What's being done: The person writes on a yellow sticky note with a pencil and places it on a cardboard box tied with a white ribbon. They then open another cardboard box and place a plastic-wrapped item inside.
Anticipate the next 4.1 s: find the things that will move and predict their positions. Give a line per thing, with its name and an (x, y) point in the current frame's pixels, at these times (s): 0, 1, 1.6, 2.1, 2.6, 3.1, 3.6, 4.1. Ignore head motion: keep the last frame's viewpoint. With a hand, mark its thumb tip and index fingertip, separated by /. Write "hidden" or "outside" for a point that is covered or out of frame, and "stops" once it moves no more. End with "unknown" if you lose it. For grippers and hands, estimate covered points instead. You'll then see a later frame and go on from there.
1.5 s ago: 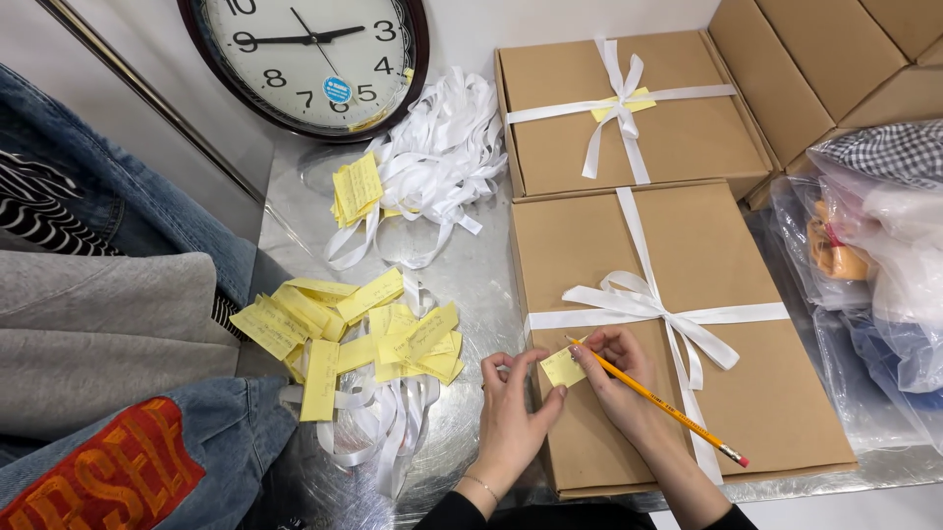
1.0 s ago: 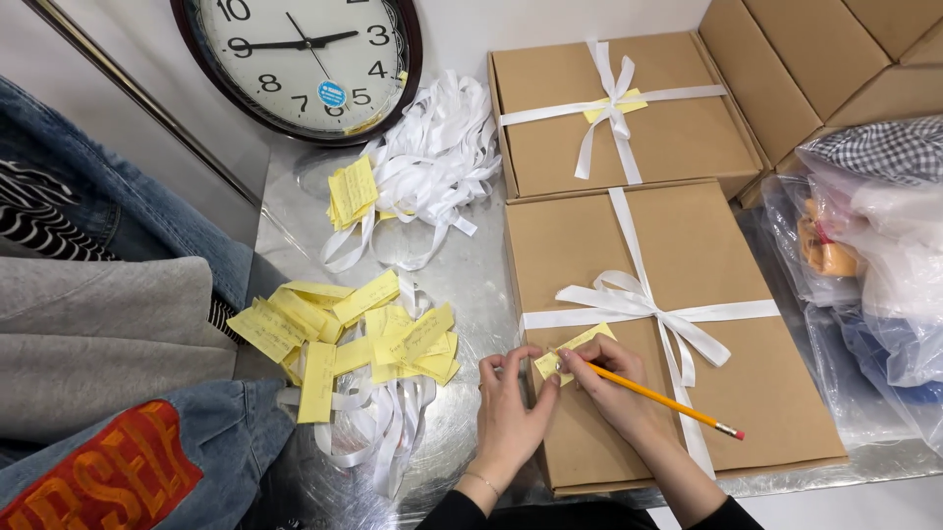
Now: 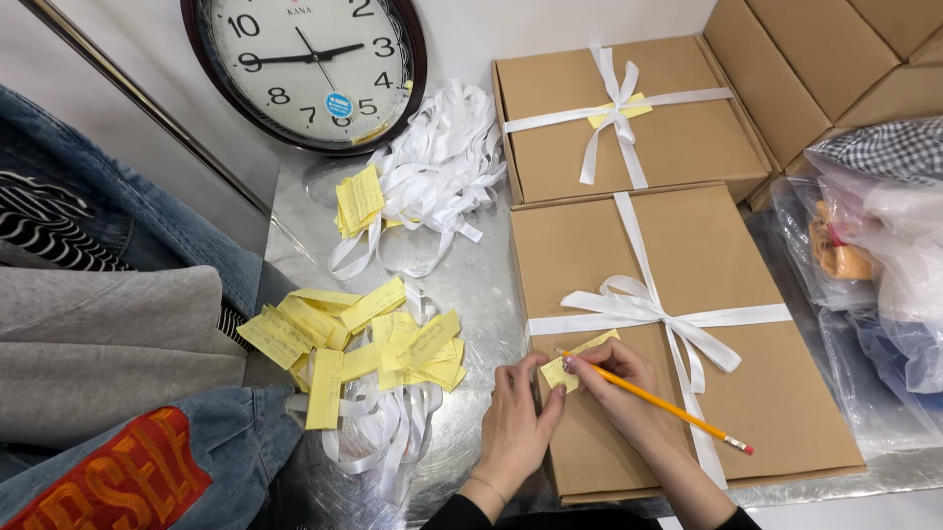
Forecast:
yellow pencil: (656, 402) (670, 384) stops
right hand: (569, 361)/(584, 372) (573, 355)/(594, 382) (577, 350)/(589, 350) (575, 356)/(606, 384) (571, 358)/(600, 385) (570, 356)/(601, 383) (574, 354)/(606, 381) (579, 353)/(610, 381)

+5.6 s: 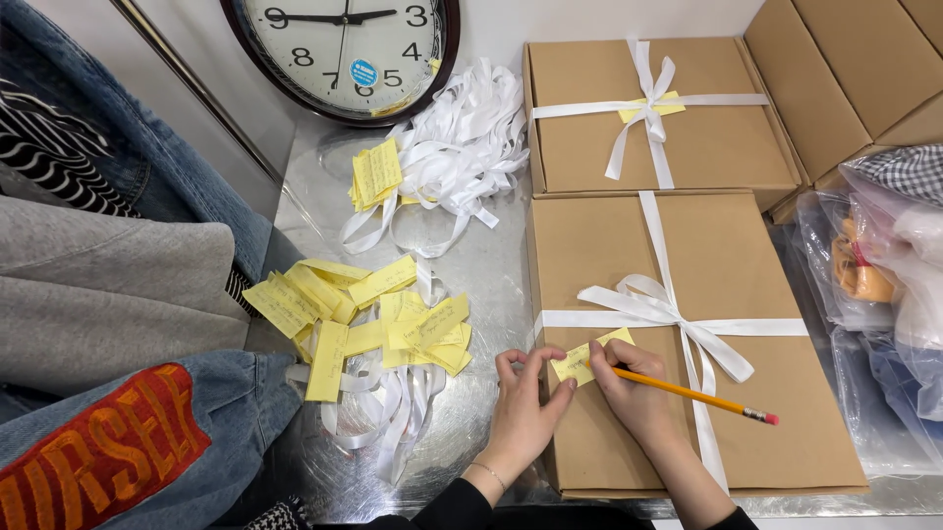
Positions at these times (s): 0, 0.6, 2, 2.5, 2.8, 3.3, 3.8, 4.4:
yellow pencil: (682, 392) (681, 389) (694, 377) (690, 381) (691, 382) (694, 383) (698, 386) (708, 376)
left hand: (572, 385)/(561, 360) (572, 385)/(562, 361) (582, 375)/(583, 352) stops
right hand: (593, 347)/(622, 380) (591, 346)/(621, 378) (602, 343)/(630, 373) (600, 345)/(624, 377) (601, 345)/(625, 376) (603, 345)/(626, 377) (607, 344)/(637, 376) (615, 337)/(643, 370)

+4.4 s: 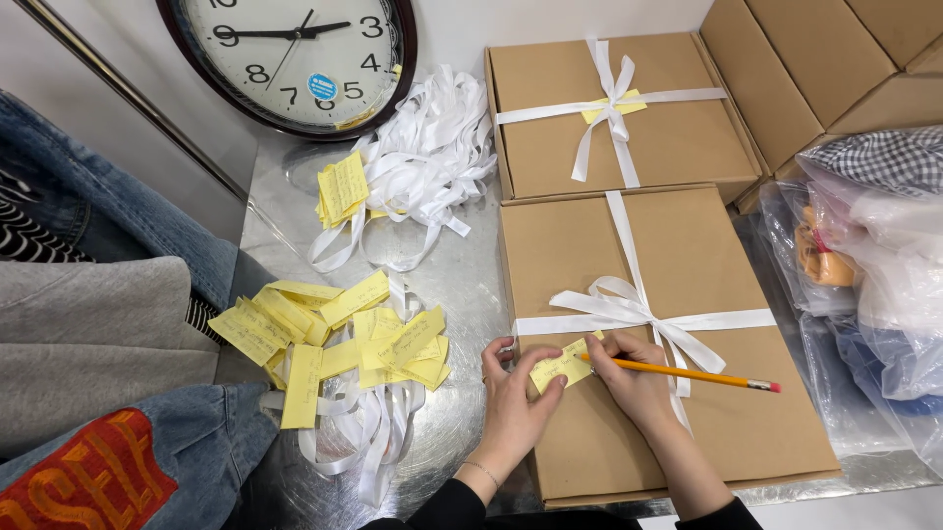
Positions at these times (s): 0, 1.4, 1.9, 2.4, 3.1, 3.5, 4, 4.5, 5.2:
yellow pencil: (681, 372) (682, 376) (682, 378) (681, 380) (684, 384) (683, 386) (683, 384) (676, 376) (706, 316)
left hand: (560, 381)/(560, 358) (559, 382)/(558, 359) (559, 383)/(558, 359) (559, 382)/(558, 360) (560, 382)/(558, 358) (559, 382)/(557, 358) (560, 382)/(557, 360) (559, 380)/(551, 354) (543, 385)/(522, 361)
right hand: (589, 340)/(619, 371) (592, 339)/(621, 371) (595, 340)/(625, 370) (597, 338)/(626, 369) (602, 338)/(626, 371) (603, 336)/(627, 369) (608, 345)/(630, 373) (594, 335)/(623, 368) (699, 351)/(694, 373)

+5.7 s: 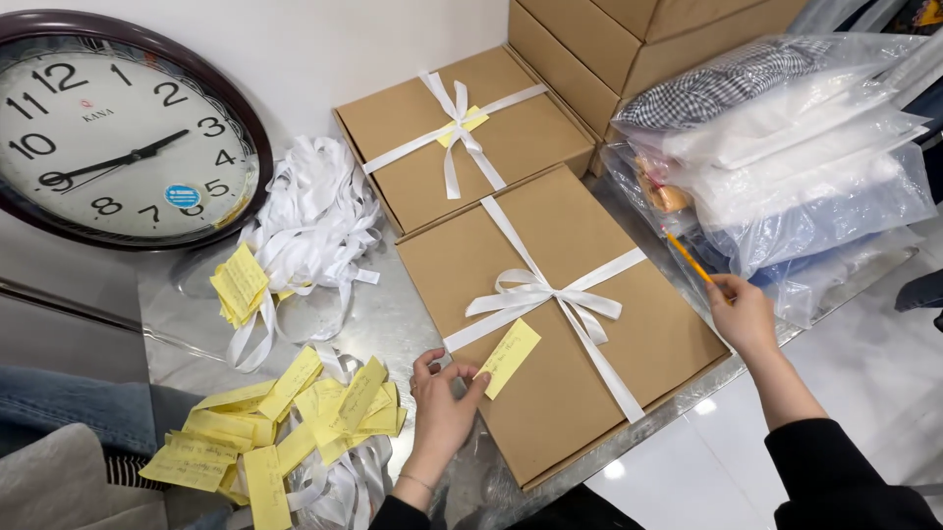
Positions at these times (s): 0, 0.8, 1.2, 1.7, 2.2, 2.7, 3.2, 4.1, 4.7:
yellow sticky note: (507, 358) (594, 280) (589, 250) (571, 264) (551, 272) (552, 318) (553, 309) (549, 309) (553, 301)
left hand: (485, 377)/(479, 381) (575, 293)/(574, 298) (543, 283)/(526, 288) (552, 301)/(536, 310) (548, 300)/(534, 308) (548, 300)/(532, 307) (554, 330)/(542, 318) (571, 339)/(546, 320) (472, 423)/(444, 425)
right hand: (710, 285)/(705, 283) (653, 254)/(635, 232) (618, 217)/(614, 214) (593, 229)/(589, 225) (568, 238)/(563, 234) (562, 280)/(555, 278) (566, 273)/(565, 277) (565, 279)/(562, 275) (687, 306)/(677, 334)

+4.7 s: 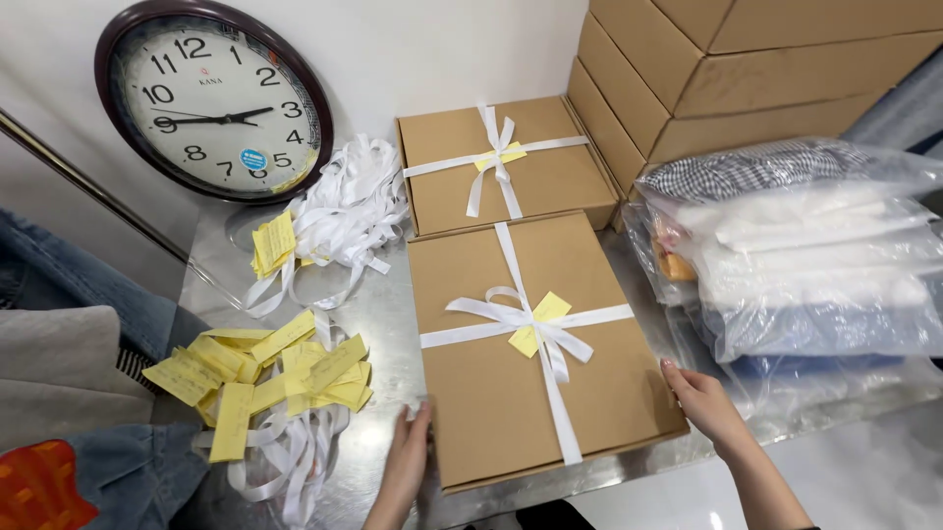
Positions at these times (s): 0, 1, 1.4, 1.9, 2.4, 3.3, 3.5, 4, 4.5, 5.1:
yellow sticky note: (539, 324) (508, 241) (538, 269) (540, 264) (508, 213) (508, 110) stops
cardboard box tied with white ribbon: (536, 336) (554, 271) (574, 282) (574, 282) (505, 239) (509, 135) stops
left hand: (425, 405)/(405, 406) (499, 359)/(462, 322) (470, 328)/(501, 344) (471, 315)/(501, 321) (428, 318)/(429, 319) (508, 165)/(498, 196) (484, 174)/(481, 209) (472, 166)/(461, 197) (583, 85)/(568, 84) outside
right hand: (665, 362)/(651, 388) (755, 318)/(738, 293) (721, 268)/(691, 256) (714, 315)/(673, 312) (690, 261)/(634, 278) (603, 193)/(600, 201) (592, 203)/(601, 211) (636, 173)/(617, 168) (927, 96)/(891, 84) outside

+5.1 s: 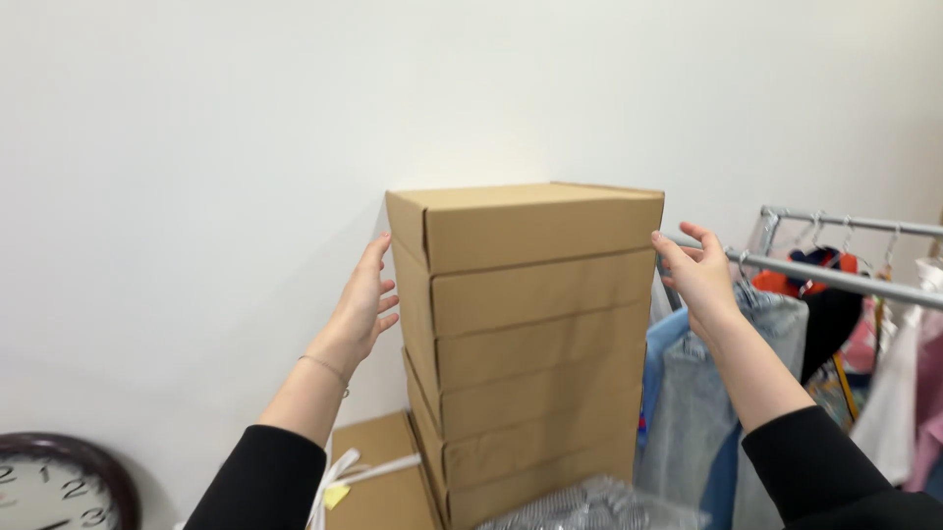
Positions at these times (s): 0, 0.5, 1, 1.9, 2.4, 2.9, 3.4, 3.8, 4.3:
plain cardboard box with hinged lid: (526, 222) (547, 216) (449, 213) outside outside outside outside outside outside
left hand: (391, 228)/(380, 265) (447, 190)/(421, 207) (209, 360)/(205, 282) outside unknown
right hand: (652, 237)/(681, 229) (648, 181)/(651, 199) (671, 266)/(656, 251) outside outside outside outside outside outside

